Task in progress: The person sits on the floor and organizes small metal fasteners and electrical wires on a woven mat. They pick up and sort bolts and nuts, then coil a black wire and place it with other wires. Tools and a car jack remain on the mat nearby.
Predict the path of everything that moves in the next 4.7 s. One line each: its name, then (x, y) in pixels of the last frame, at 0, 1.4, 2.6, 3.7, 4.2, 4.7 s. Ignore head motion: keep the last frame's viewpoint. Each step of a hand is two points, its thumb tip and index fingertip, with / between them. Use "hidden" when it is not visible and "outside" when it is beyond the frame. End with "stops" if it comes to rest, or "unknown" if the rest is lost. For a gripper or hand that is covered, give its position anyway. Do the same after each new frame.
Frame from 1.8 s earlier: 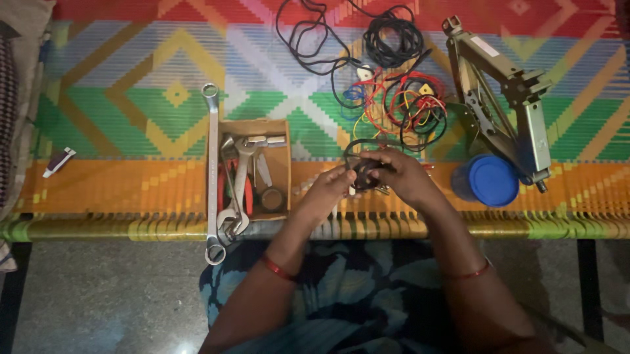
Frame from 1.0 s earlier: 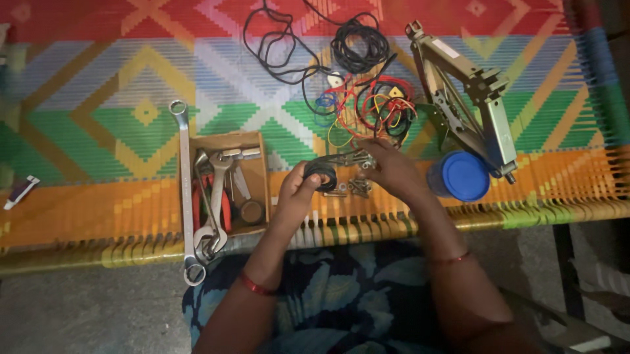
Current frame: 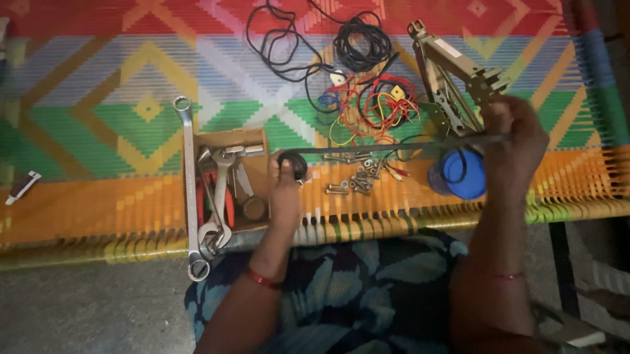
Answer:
black cable with RCA plugs: (292, 164) (324, 169) (309, 160) (317, 174) (338, 193) (333, 178)
left hand: (288, 160)/(292, 152) (324, 170)/(318, 158) (297, 158)/(299, 145) (323, 174)/(314, 152) (337, 182)/(344, 178) (320, 170)/(325, 151)
right hand: (497, 108)/(496, 104) (332, 173)/(327, 149) (347, 176)/(344, 159) (340, 196)/(328, 184) (338, 174)/(333, 167) (337, 177)/(329, 161)

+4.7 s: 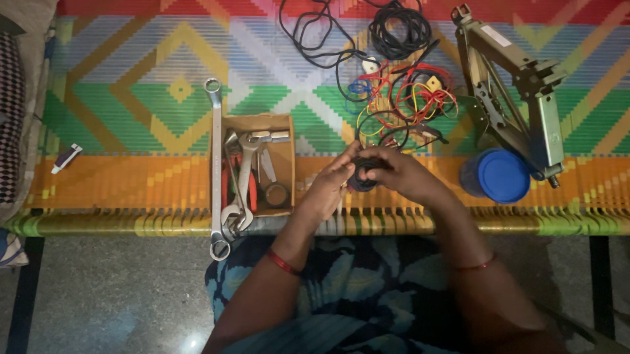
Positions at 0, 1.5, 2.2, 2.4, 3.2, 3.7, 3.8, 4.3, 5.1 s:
black cable with RCA plugs: (364, 174) (358, 171) (341, 153) (339, 149) (355, 161) (365, 204) (375, 205) (358, 173) (379, 224)
left hand: (352, 165)/(357, 145) (362, 175)/(354, 169) (325, 151)/(332, 156) (326, 151)/(332, 151) (359, 169)/(355, 163) (366, 182)/(369, 199) (370, 193)/(369, 205) (348, 166)/(356, 165) (368, 221)/(388, 220)
right hand: (369, 174)/(362, 156) (368, 172)/(355, 159) (402, 146)/(401, 128) (429, 132)/(426, 120) (380, 206)/(366, 181) (381, 178)/(375, 173) (380, 175)/(370, 166) (374, 176)/(368, 147) (348, 208)/(339, 161)

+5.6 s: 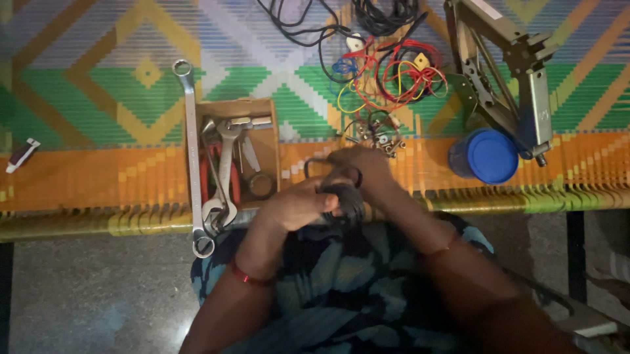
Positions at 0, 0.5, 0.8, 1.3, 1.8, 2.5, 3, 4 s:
black cable with RCA plugs: (345, 202) (336, 194) (323, 182) (334, 191) (326, 161) (337, 160) (340, 156) (347, 158)
left hand: (330, 201)/(351, 195) (334, 191)/(348, 181) (322, 171)/(332, 170) (340, 192)/(345, 186) (322, 148)/(325, 150) (339, 165)/(340, 152) (335, 160)/(337, 146) (333, 168)/(338, 160)
right hand: (342, 181)/(329, 159) (497, 104)/(502, 86) (600, 117)/(606, 104) (544, 92)/(528, 85) (535, 91)/(529, 90) (445, 119)/(447, 105) (342, 156)/(336, 138) (349, 154)/(336, 141)

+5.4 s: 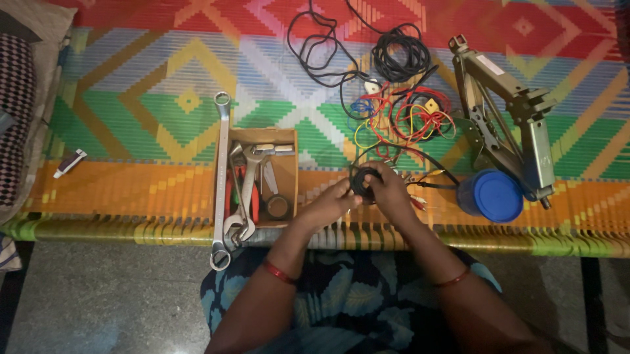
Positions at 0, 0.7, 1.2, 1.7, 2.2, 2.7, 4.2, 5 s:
black cable with RCA plugs: (365, 184) (364, 184) (365, 180) (362, 183) (362, 184) (365, 184) (349, 186) (347, 182)
left hand: (358, 198)/(365, 185) (356, 187)/(361, 193) (357, 190)/(362, 192) (360, 195)/(365, 185) (356, 194)/(362, 180) (358, 191)/(363, 177) (351, 188)/(353, 179) (348, 182)/(346, 175)
right hand: (368, 178)/(364, 168) (367, 179)/(358, 168) (371, 175)/(363, 165) (367, 176)/(358, 168) (366, 178)/(358, 170) (368, 177)/(360, 171) (356, 186)/(349, 172) (358, 182)/(353, 165)

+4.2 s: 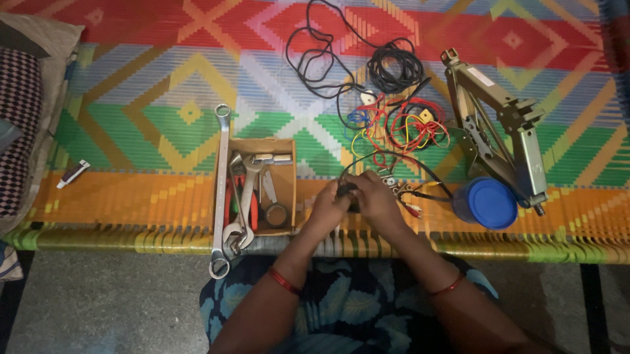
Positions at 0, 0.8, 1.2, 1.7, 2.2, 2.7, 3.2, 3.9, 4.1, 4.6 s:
black cable with RCA plugs: (348, 193) (346, 189) (347, 188) (352, 191) (350, 190) (358, 194) (345, 187) (346, 190) (350, 190) (357, 203)
left hand: (350, 195)/(352, 186) (347, 189)/(345, 182) (349, 188)/(346, 180) (355, 194)/(354, 185) (352, 190)/(351, 182) (357, 195)/(358, 184) (342, 182)/(343, 171) (345, 187)/(346, 177) (350, 188)/(348, 177) (356, 196)/(358, 193)
right hand: (354, 192)/(347, 179) (356, 189)/(351, 173) (355, 187)/(347, 174) (371, 173)/(364, 163) (358, 189)/(352, 173) (373, 174)/(367, 165) (380, 181)/(369, 170) (355, 192)/(350, 176) (358, 191)/(350, 179) (360, 196)/(347, 180)

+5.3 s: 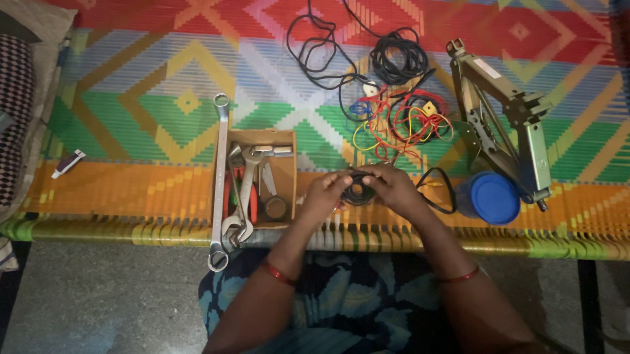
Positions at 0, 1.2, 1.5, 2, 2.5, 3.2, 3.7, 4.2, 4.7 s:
black cable with RCA plugs: (358, 188) (363, 192) (360, 187) (367, 188) (366, 189) (359, 193) (357, 196) (356, 189) (347, 178)
left hand: (348, 179)/(354, 177) (361, 195)/(365, 178) (352, 188)/(358, 169) (359, 201)/(369, 180) (358, 196)/(369, 175) (362, 193)/(363, 192) (361, 201)/(360, 199) (355, 189)/(361, 167) (344, 177)/(347, 163)
right hand: (365, 178)/(357, 171) (381, 163)/(377, 163) (381, 164)/(377, 162) (378, 163)/(375, 159) (379, 162)/(375, 157) (372, 171)/(362, 162) (364, 171)/(356, 166) (370, 166)/(366, 162) (380, 164)/(375, 160)

